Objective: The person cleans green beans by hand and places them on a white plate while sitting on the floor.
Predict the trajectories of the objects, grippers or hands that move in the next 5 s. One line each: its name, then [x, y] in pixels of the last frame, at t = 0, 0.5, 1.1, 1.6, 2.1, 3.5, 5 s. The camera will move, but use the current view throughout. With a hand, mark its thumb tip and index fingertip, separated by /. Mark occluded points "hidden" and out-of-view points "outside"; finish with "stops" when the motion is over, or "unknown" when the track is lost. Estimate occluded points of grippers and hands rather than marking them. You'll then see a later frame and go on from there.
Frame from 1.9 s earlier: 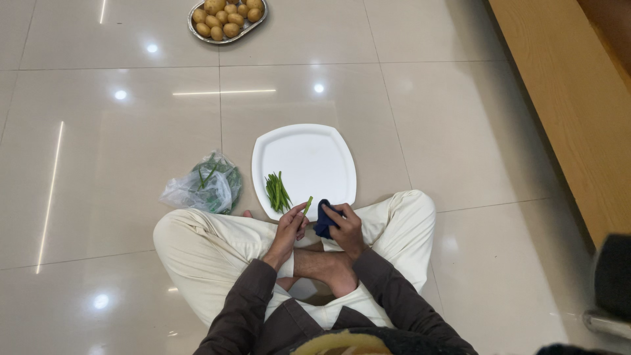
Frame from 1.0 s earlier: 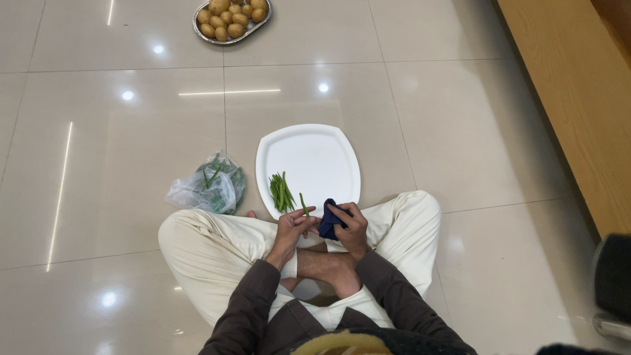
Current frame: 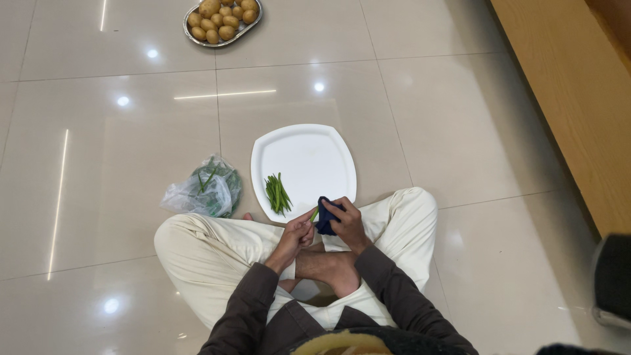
dark blue cloth: [326, 217] [326, 219] [313, 243] [294, 235] [315, 217] [312, 225] [314, 225]
green bean: [314, 215] [308, 207] [297, 206] [298, 207] hidden [313, 206] hidden
left hand: [310, 222]/[317, 207] [305, 216]/[314, 207] [295, 214]/[300, 203] [294, 213]/[302, 200] [310, 226]/[317, 211] [306, 219]/[313, 209] [304, 219]/[312, 211]
right hand: [334, 220]/[321, 202] [331, 219]/[327, 201] [311, 238]/[302, 228] [303, 244]/[298, 234] [321, 225]/[311, 207] stops

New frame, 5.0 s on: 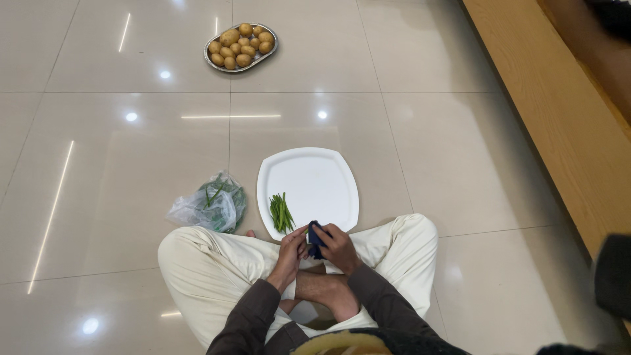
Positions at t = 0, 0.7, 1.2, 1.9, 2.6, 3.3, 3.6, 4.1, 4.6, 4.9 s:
dark blue cloth: [314, 240] [317, 236] [317, 235] [316, 230] [310, 234] [319, 221] [341, 199] [430, 161] [350, 210] [320, 225]
green bean: hidden hidden [319, 219] [306, 218] [303, 215] [309, 220] [326, 208] [320, 213] [315, 218] [309, 218]
left hand: [304, 234]/[313, 226] [309, 233]/[317, 229] [310, 232]/[319, 226] [293, 221]/[309, 215] [293, 218]/[308, 209] [309, 225]/[317, 215] [317, 209]/[327, 199] [244, 92]/[243, 96] [309, 223]/[318, 213] [305, 224]/[313, 217]
right hand: [322, 242]/[317, 223] [325, 239]/[322, 220] [317, 240]/[317, 225] [321, 230]/[320, 216] [314, 235]/[310, 219] [322, 226]/[312, 212] [349, 208]/[338, 191] [437, 163]/[422, 150] [358, 210]/[344, 197] [328, 227]/[320, 212]

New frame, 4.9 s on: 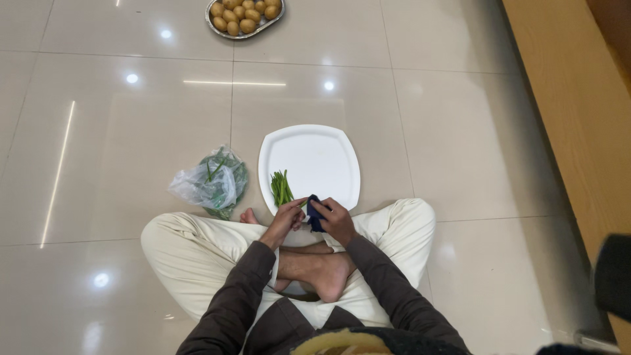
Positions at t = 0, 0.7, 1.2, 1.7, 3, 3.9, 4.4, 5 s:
dark blue cloth: [314, 214] [313, 212] [316, 212] [309, 218] [312, 215] [302, 236] [295, 235] [319, 198]
green bean: [304, 205] [302, 208] [298, 203] [291, 197] hidden [294, 193] [299, 198] [304, 201]
left hand: [299, 211]/[309, 204] [297, 212]/[308, 203] [295, 210]/[303, 203] [283, 201]/[289, 200] [303, 214]/[307, 203] [283, 201]/[296, 189] [288, 201]/[298, 190] [299, 211]/[304, 202]
right hand: [323, 216]/[315, 200] [320, 217]/[310, 198] [323, 217]/[316, 199] [317, 223]/[307, 206] [317, 217]/[308, 201] [306, 230]/[294, 219] [301, 231]/[292, 217] [324, 203]/[318, 192]

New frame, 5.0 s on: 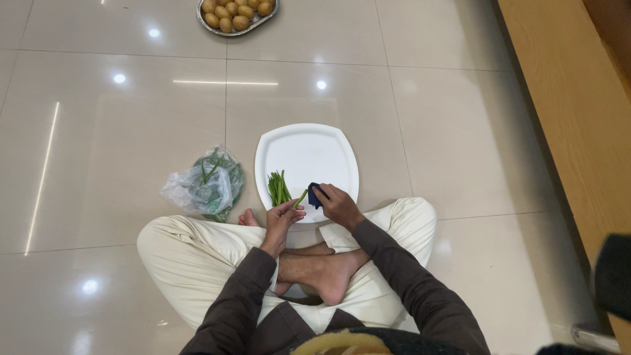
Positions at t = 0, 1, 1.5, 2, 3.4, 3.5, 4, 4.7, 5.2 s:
dark blue cloth: [314, 195] [307, 214] [304, 210] [312, 207] [348, 194] [349, 195] [329, 199] [284, 204] [252, 207]
plastic bag of green beans: [206, 184] [206, 184] [206, 184] [206, 184] [206, 184] [206, 184] [213, 184] [218, 188] [219, 187]
left hand: [295, 209]/[299, 199] [296, 210]/[302, 195] [297, 210]/[304, 195] [302, 212]/[308, 197] [283, 194]/[271, 191] [284, 193]/[273, 191] [193, 181]/[191, 177] [209, 183]/[200, 174] [207, 178]/[205, 172]
right hand: [320, 201]/[314, 189] [312, 216]/[303, 201] [310, 213]/[299, 199] [316, 210]/[305, 194] [355, 190]/[353, 178] [355, 190]/[353, 179] [330, 188]/[327, 182] [243, 208]/[238, 206] [235, 197]/[221, 193]

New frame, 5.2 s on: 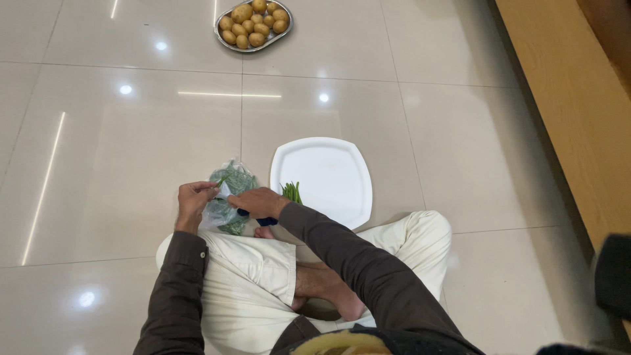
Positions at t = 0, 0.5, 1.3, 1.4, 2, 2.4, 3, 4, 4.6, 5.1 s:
dark blue cloth: [264, 220] [265, 224] [263, 208] [263, 208] [278, 196] [287, 188] hidden hidden hidden [267, 220]
left hand: [218, 190]/[216, 184] [223, 191]/[219, 188] [225, 195]/[223, 191] [218, 193]/[220, 185] [229, 215]/[219, 176] [215, 201]/[218, 186] [235, 195]/[231, 188] [224, 192]/[234, 187] [212, 209]/[215, 198] [203, 210]/[197, 190]
right hand: [247, 210]/[233, 205] [251, 215]/[238, 209] [251, 188]/[240, 174] [252, 189]/[238, 174] [252, 183]/[247, 174] [259, 185]/[254, 178] [259, 196]/[252, 195] [257, 200]/[247, 197] [254, 210]/[230, 214] [248, 203]/[234, 194]

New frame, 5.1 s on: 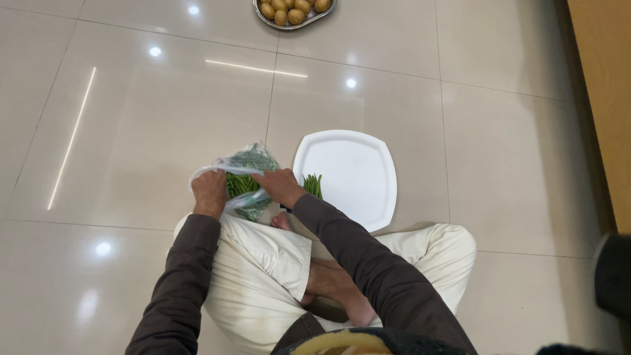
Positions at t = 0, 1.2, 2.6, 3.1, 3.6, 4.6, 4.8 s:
dark blue cloth: [285, 207] hidden [339, 241] [351, 239] [347, 232] stops
green bean: hidden hidden [298, 202] [333, 219] [328, 218] [330, 228] [330, 221]
left hand: [223, 188]/[219, 168] [256, 182]/[249, 173] [302, 212]/[300, 206] [328, 227]/[332, 217] stops
right hand: [268, 188]/[255, 177] [279, 181]/[270, 182] [333, 228]/[334, 217] [351, 229]/[349, 217] [349, 231]/[345, 215] [347, 232]/[341, 214] [352, 232]/[347, 214]

